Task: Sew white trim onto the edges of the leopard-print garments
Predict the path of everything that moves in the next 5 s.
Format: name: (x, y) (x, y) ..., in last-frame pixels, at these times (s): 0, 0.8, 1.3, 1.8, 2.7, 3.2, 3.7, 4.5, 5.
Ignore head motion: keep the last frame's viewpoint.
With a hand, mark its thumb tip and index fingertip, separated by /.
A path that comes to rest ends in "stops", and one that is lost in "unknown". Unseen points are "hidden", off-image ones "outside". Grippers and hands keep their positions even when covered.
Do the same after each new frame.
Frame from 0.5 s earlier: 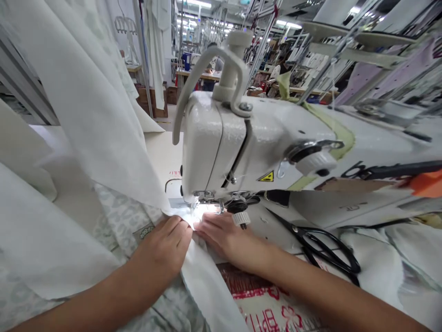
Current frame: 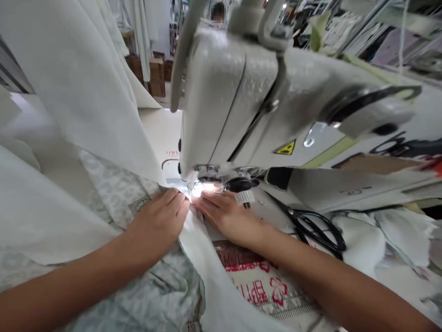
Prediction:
leopard-print garment: (117, 198) (117, 200) (116, 191) (119, 191) (115, 184) (118, 190) (108, 190) (19, 330) outside
white trim strip: (221, 295) (228, 314) (200, 271) (204, 287) (209, 276) (214, 287) (213, 276) outside outside
left hand: (184, 210)/(189, 208) (181, 213)/(186, 209) (176, 207)/(183, 209) (188, 230)/(207, 225) (189, 230)/(200, 224) (184, 238)/(201, 225) (191, 227)/(198, 218) (134, 239)/(127, 218) (114, 260)/(104, 256)
right hand: (200, 209)/(195, 206) (198, 199)/(197, 199) (203, 212)/(194, 207) (200, 196)/(197, 201) (197, 207)/(192, 204) (194, 204)/(196, 204) (205, 209)/(196, 200) outside unknown

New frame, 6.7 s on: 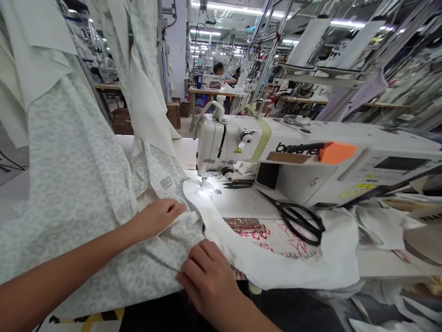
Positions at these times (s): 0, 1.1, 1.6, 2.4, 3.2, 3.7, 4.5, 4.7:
leopard-print garment: (117, 207) (119, 210) (121, 208) (111, 199) (140, 193) (147, 186) (143, 186) (141, 187)
white trim strip: (266, 267) (266, 267) (266, 267) (269, 263) (217, 266) (196, 255) (188, 258) (192, 264)
left hand: (184, 205)/(172, 219) (180, 209)/(177, 194) (177, 213)/(175, 197) (163, 210)/(165, 194) (197, 212)/(207, 207) (189, 205)/(208, 207) (183, 198)/(197, 207) (184, 201)/(198, 202)
right hand: (182, 269)/(188, 276) (191, 233)/(198, 229) (195, 235)/(191, 227) (197, 251)/(191, 238) (223, 279)/(222, 266) (184, 294)/(171, 275) (174, 282)/(149, 295) (178, 309)/(174, 321)

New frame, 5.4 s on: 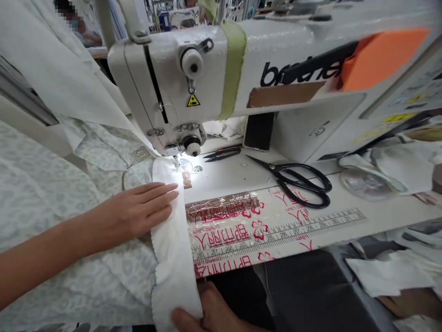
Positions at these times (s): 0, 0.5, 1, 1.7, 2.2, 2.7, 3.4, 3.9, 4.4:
leopard-print garment: (79, 194) (92, 197) (88, 189) (98, 179) (89, 191) (77, 190) (87, 196) (87, 196) (75, 193)
white trim strip: (173, 263) (172, 249) (173, 221) (167, 224) (173, 225) (153, 233) (168, 227) (174, 229) (180, 232)
left hand: (155, 206)/(171, 207) (160, 212)/(177, 205) (168, 204)/(183, 190) (158, 200)/(181, 191) (162, 203)/(176, 184) (159, 190)/(169, 177) (170, 201)/(183, 188) (168, 203)/(183, 195) (174, 200)/(182, 200)
right hand: (174, 318)/(196, 325) (213, 309)/(206, 299) (190, 174)/(182, 178) (192, 174)/(185, 177) (192, 176)/(187, 179) (185, 216)/(180, 212) (186, 221)/(199, 223) (191, 181)/(183, 181) (189, 177)/(178, 178)

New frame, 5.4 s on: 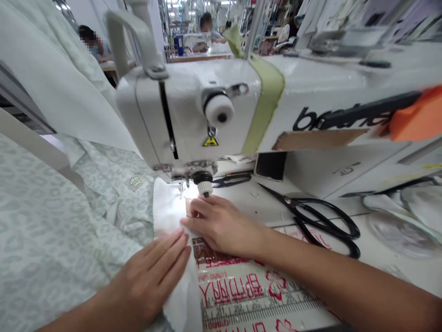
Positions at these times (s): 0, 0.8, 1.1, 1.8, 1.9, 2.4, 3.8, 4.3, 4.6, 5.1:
leopard-print garment: (86, 231) (94, 230) (101, 217) (87, 232) (82, 230) (79, 225) (90, 203) (84, 209) (92, 208) (83, 205)
white trim strip: (183, 286) (176, 294) (173, 286) (168, 296) (162, 291) (166, 287) (164, 268) (163, 265) (166, 267) (171, 259)
left hand: (174, 275)/(192, 251) (172, 271)/(187, 260) (163, 270)/(186, 253) (159, 265)/(180, 250) (157, 261)/(175, 247) (164, 263)/(182, 248) (165, 222)/(174, 223) (159, 242)/(180, 227) (159, 244)/(182, 230) (174, 230)/(188, 217)
right hand: (196, 223)/(186, 221) (192, 217)/(183, 215) (192, 221)/(183, 219) (198, 229)/(190, 231) (198, 242)/(189, 240) (200, 262)/(201, 265) (185, 218)/(190, 212) (198, 212)/(185, 207) (197, 212)/(183, 207) (199, 208)/(192, 207)

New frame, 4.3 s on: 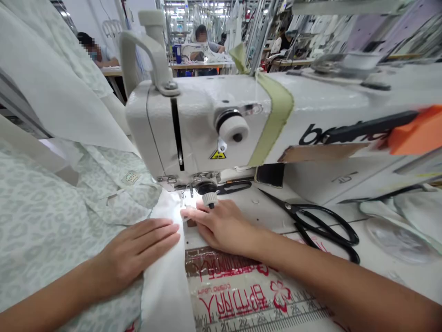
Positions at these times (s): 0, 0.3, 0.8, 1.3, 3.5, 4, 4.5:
leopard-print garment: (79, 221) (88, 220) (78, 217) (93, 217) hidden outside (84, 318)
white trim strip: (166, 281) (169, 284) (174, 274) (174, 279) hidden hidden hidden
left hand: (160, 254)/(182, 237) (160, 257)/(183, 240) (175, 241)/(189, 226) (171, 242)/(189, 225) unknown
right hand: (199, 221)/(185, 215) (198, 220)/(183, 215) (200, 216)/(192, 215) (198, 234)/(196, 234) unknown

